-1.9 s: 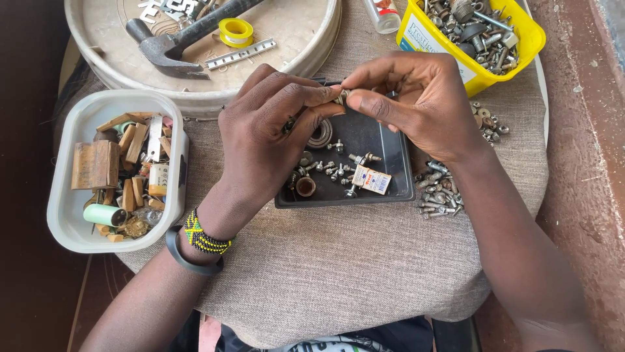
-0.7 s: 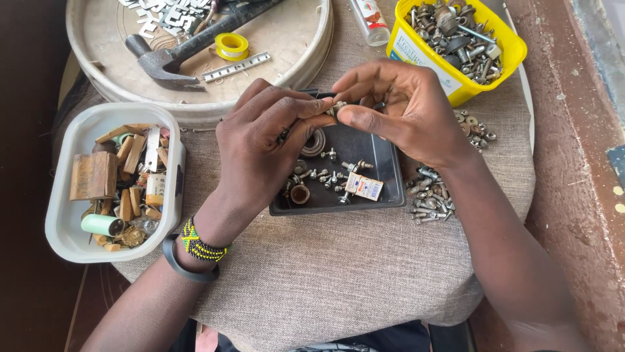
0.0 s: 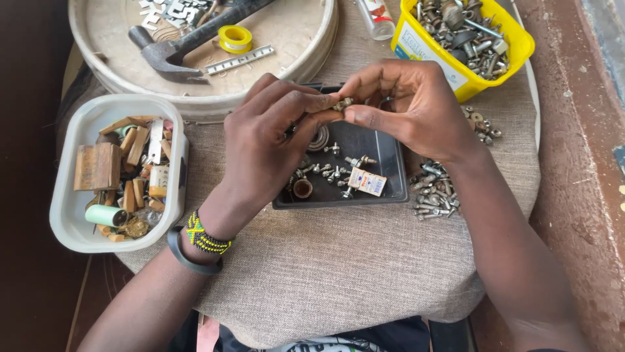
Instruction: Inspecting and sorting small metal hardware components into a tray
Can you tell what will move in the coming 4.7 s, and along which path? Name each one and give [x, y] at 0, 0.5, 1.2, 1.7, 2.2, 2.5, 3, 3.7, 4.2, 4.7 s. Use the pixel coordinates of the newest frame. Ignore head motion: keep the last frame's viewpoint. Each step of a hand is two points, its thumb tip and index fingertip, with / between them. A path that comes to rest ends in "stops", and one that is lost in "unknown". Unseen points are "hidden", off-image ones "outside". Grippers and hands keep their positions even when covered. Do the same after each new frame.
left hand: [337, 109]/[328, 104] [334, 107]/[332, 101] [337, 110]/[330, 105] [331, 108]/[334, 103] [329, 104]/[334, 100] [334, 109]/[334, 101] [335, 109]/[333, 104] [332, 107]/[331, 103] [334, 108]/[331, 103] [336, 113]/[339, 92]
right hand: [345, 114]/[342, 98] [343, 124]/[337, 88] [347, 101]/[342, 92] [346, 111]/[349, 100] [347, 109]/[341, 85] [346, 109]/[344, 91] [347, 110]/[343, 95] [346, 109]/[340, 94] [346, 103]/[340, 96] [346, 111]/[346, 93]

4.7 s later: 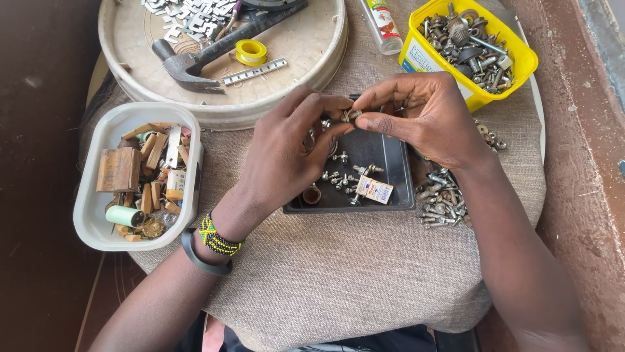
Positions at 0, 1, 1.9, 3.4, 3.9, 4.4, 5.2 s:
small steel hex nut: [355, 114] [356, 110] [356, 112] [357, 111] [356, 112] [361, 107] [495, 136]
right hand: [356, 121]/[356, 105] [354, 124]/[349, 102] [356, 115]/[354, 106] [357, 132]/[352, 94] [357, 115]/[354, 108] [359, 116]/[359, 103] [497, 141]/[505, 129]

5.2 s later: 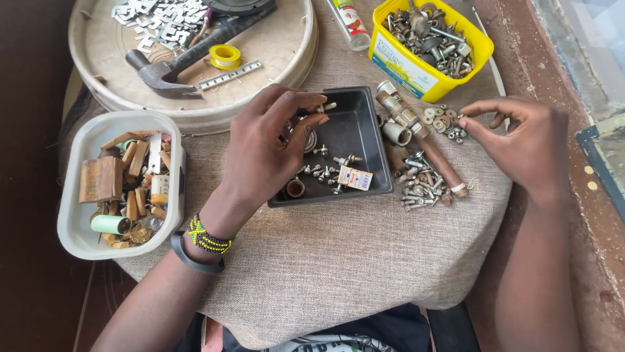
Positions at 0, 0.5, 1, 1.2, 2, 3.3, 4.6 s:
small steel bolt: [327, 107] [326, 107] [322, 104] [326, 107] [336, 110] [339, 113] [335, 120]
flat metal washer: [320, 109] [319, 109] [315, 107] [321, 111] [331, 110] [336, 113] [338, 120]
left hand: [324, 114]/[321, 101] [320, 113]/[323, 100] [313, 107]/[312, 107] [317, 114]/[316, 105] [323, 114]/[324, 106] [324, 116]/[320, 115] [325, 121]/[324, 133]
right hand: [464, 123]/[469, 111] [461, 117]/[461, 106] [325, 114]/[317, 98] [330, 116]/[323, 104] [333, 120]/[332, 105] [337, 123]/[337, 108] [337, 127]/[337, 113]

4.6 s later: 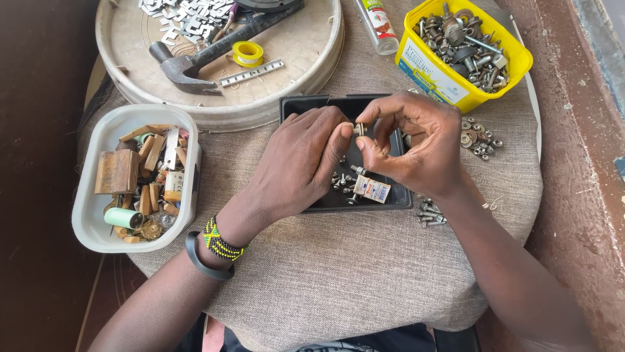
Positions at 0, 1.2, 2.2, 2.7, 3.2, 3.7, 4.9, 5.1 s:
small steel bolt: [358, 130] [361, 124] [356, 125] [362, 133] [407, 167] [444, 194] hidden hidden
flat metal washer: [361, 130] [368, 123] [469, 106] hidden hidden hidden hidden hidden
left hand: [349, 131]/[345, 142] [350, 131]/[350, 126] [352, 131]/[340, 139] [358, 139]/[344, 148] [378, 185]/[362, 179] [347, 134]/[326, 158] [339, 119]/[339, 103] [344, 121]/[344, 102]
right hand: [359, 137]/[361, 122] [363, 131]/[366, 116] [467, 107]/[473, 100] [485, 139]/[483, 109] [372, 180]/[383, 168] [450, 208]/[449, 187] [355, 121]/[361, 89] [354, 123]/[367, 101]

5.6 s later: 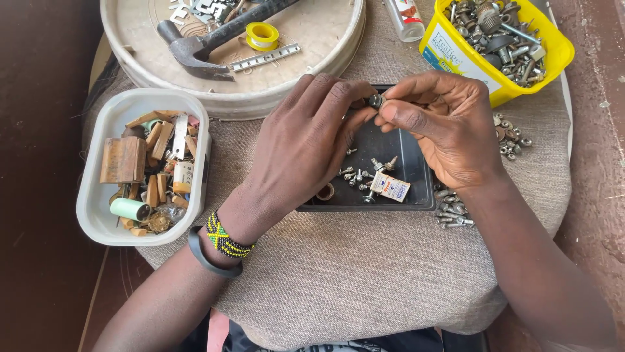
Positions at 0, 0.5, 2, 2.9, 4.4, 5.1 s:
steel bolt with pale nut: [377, 101] [371, 119] [361, 115] [364, 119] stops
left hand: [369, 112]/[365, 94] [371, 126]/[360, 128] [351, 100]/[329, 141] [355, 105]/[337, 142] [356, 104]/[335, 142] [357, 106]/[340, 142]
right hand: [386, 111]/[389, 97] [374, 125]/[381, 112] [368, 121]/[368, 109] [363, 133]/[377, 122] [366, 125]/[361, 109] [363, 133]/[362, 107]

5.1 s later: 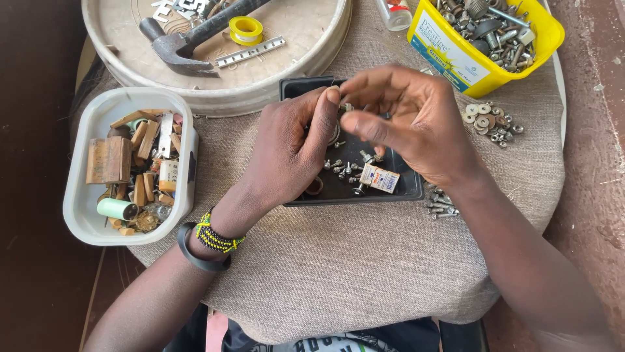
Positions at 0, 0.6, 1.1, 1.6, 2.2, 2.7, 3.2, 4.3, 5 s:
right hand: [343, 123]/[342, 96] [345, 114]/[346, 102] [343, 127]/[357, 101] [344, 117]/[343, 105] [346, 111]/[347, 104] [344, 126]/[347, 82] [344, 122]/[357, 101] [347, 111]/[348, 100] [344, 115]/[351, 96]

